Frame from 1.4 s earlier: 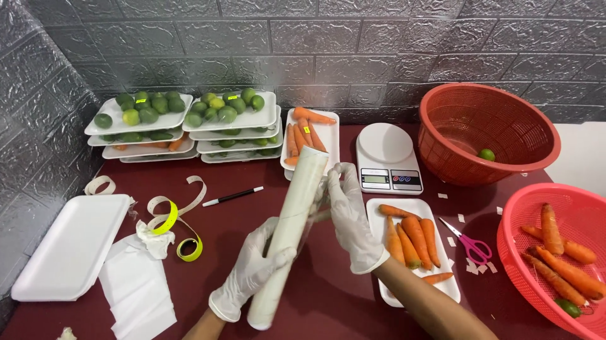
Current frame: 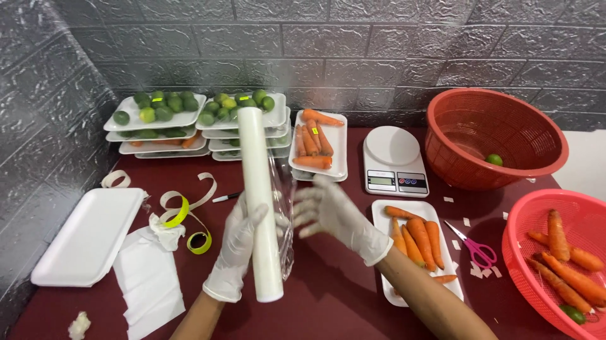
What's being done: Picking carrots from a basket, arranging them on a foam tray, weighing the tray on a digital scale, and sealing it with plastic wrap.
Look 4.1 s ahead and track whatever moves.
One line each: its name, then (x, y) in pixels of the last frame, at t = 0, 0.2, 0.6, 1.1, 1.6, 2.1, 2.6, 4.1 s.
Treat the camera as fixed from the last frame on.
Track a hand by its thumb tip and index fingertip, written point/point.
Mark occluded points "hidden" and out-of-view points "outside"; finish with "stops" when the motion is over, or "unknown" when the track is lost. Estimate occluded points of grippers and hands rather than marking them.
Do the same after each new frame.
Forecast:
roll of plastic wrap: (259, 205) (243, 195) (209, 180) (224, 207) (266, 230) (282, 230) (299, 224) (246, 257)
left hand: (268, 205)/(269, 192) (252, 194)/(247, 181) (222, 180)/(212, 163) (239, 193)/(250, 191) (270, 233)/(285, 204) (290, 248)/(296, 211) (324, 243)/(300, 211) (266, 230)/(257, 222)
right hand: (313, 179)/(293, 201) (274, 235)/(268, 239) (277, 246)/(281, 246) (296, 187)/(274, 208) (312, 179)/(298, 194) (341, 171)/(334, 185) (368, 161)/(358, 171) (404, 176)/(397, 181)

